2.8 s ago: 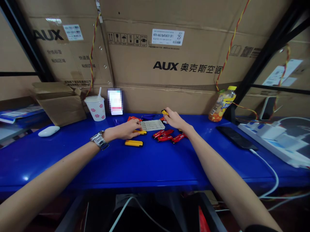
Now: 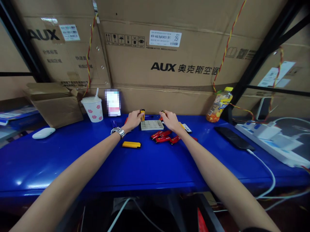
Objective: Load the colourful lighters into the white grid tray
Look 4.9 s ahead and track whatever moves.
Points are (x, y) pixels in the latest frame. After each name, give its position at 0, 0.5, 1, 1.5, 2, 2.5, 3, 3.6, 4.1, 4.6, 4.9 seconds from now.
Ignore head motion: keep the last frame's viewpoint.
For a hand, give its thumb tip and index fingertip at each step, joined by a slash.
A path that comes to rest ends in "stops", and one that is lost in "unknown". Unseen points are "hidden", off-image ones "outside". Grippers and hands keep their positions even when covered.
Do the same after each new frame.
yellow lighter: (162, 114) (157, 129) (154, 130) (144, 115) (142, 117) (143, 119) (142, 119) hidden hidden hidden hidden
yellow lighter: (131, 144) (131, 144) (131, 144) (131, 144) (131, 144) (131, 144) (132, 145) (149, 122) (144, 115) stops
yellow lighter: (178, 131) (178, 131) (178, 131) (178, 131) (178, 131) (178, 131) (178, 129) (180, 129) (164, 114) (159, 107) (161, 107)
left hand: (143, 114)/(141, 118) (144, 112)/(143, 114) (148, 132)/(150, 131) (144, 115)/(141, 112) (142, 114)/(144, 110) (144, 116)/(143, 116) (130, 148)/(131, 143) (146, 128)/(146, 129) (145, 119)/(145, 117) (144, 120)/(142, 116) (145, 116)/(144, 117)
right hand: (160, 112)/(162, 118) (159, 115)/(157, 118) (156, 119)/(158, 124) (158, 118)/(158, 124) (158, 120)/(158, 124) (165, 115)/(164, 118) (174, 126)/(179, 124) (175, 128)/(176, 123) (162, 115)/(163, 117) (161, 109)/(166, 110) (161, 109)/(164, 109)

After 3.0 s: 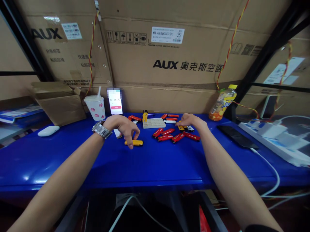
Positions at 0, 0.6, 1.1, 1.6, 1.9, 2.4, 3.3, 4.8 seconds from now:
yellow lighter: (134, 142) (151, 120) (146, 113) (144, 113) (144, 112) (144, 113) (144, 114) (144, 116)
yellow lighter: (181, 128) (182, 127) (167, 112) (162, 105) (164, 105) (164, 104) (166, 105) (163, 113)
left hand: (132, 145)/(134, 140) (148, 126)/(148, 127) (147, 117)/(148, 115) (147, 119)/(144, 114) (148, 114)/(146, 115) (149, 113)/(147, 117) (149, 112)/(147, 118) (148, 118)/(144, 122)
right hand: (176, 124)/(181, 122) (177, 127)/(179, 122) (164, 113)/(165, 115) (163, 107)/(168, 108) (163, 107)/(166, 107) (163, 108)/(166, 107) (164, 107)/(167, 105) (167, 104)/(164, 114)

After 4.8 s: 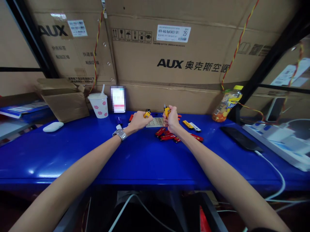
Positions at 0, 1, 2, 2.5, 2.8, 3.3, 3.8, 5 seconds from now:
yellow lighter: (167, 112) hidden (161, 115) (158, 117) (149, 118) stops
yellow lighter: (187, 124) (187, 124) (187, 124) (187, 124) (187, 124) (187, 124) (189, 126) (167, 118)
left hand: (151, 117)/(147, 121) (151, 115)/(149, 117) (144, 116)/(148, 110) (154, 113)/(153, 113) (147, 114)/(149, 112) (146, 113)/(149, 112) (146, 115)/(150, 112) (138, 124)/(136, 124)

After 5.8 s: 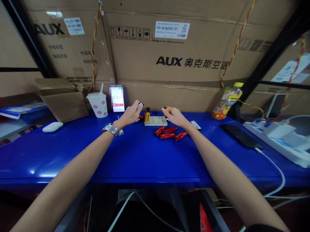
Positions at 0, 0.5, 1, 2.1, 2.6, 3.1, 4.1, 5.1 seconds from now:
yellow lighter: (168, 110) (168, 111) (168, 111) (148, 117) stops
white lighter: (140, 105) (140, 110) (141, 109) (140, 107) (143, 108) (144, 109) (155, 111) (152, 113)
left hand: (142, 106)/(141, 109) (146, 110)/(137, 113) (146, 111)/(139, 113) (144, 108)/(141, 108) (144, 111)/(143, 108) (145, 111)/(143, 108) (151, 120)/(149, 108) (137, 115)/(138, 117)

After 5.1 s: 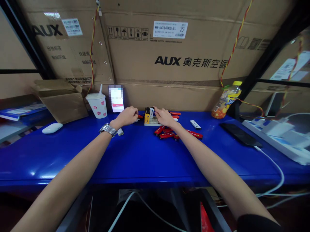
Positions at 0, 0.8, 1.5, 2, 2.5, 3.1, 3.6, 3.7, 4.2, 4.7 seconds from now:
white lighter: hidden (137, 109) (136, 109) (136, 109) (137, 109) (137, 109) (138, 110) (138, 110) (143, 110) (159, 110)
white lighter: (175, 120) (171, 119) (169, 108) (172, 110) (171, 110) (160, 113) (155, 112) (153, 114) stops
left hand: (137, 115)/(138, 117) (136, 111)/(136, 112) (142, 106)/(136, 114) (140, 111)/(136, 114) (140, 110)/(137, 113) (141, 109)/(137, 112) (142, 110)/(138, 113) (142, 110)/(138, 113) (145, 113)/(144, 109) (142, 109)/(141, 107)
right hand: (156, 112)/(153, 107) (173, 122)/(170, 121) (166, 106)/(169, 115) (168, 110)/(172, 113) (166, 111)/(170, 114) (155, 112)/(155, 114) (153, 112)/(156, 112) (154, 113)/(154, 110) (147, 110)/(147, 110) (162, 108)/(163, 110)

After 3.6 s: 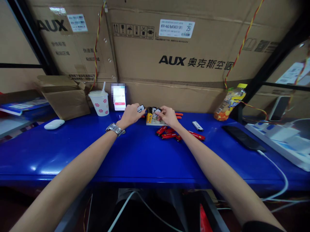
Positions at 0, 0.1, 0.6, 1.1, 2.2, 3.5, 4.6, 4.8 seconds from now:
white lighter: (140, 109) (141, 109) (146, 110) (161, 109) (154, 115) stops
white lighter: hidden hidden hidden hidden (122, 131) (141, 111) stops
white lighter: (198, 126) (198, 126) (198, 126) (198, 126) (198, 127) (163, 117) (171, 109) (171, 109)
left hand: (145, 109)/(140, 112) (145, 110)/(141, 112) (147, 112)/(146, 109) (145, 108)/(144, 106) (130, 126)/(130, 124) (142, 111)/(142, 111) (143, 111)/(139, 113) (143, 111)/(139, 113)
right hand: (155, 112)/(158, 112) (157, 113)/(156, 110) (150, 109)/(150, 109) (165, 108)/(166, 110) (188, 127)/(188, 119) (165, 120)/(163, 116) (166, 111)/(171, 115) (166, 111)/(171, 115)

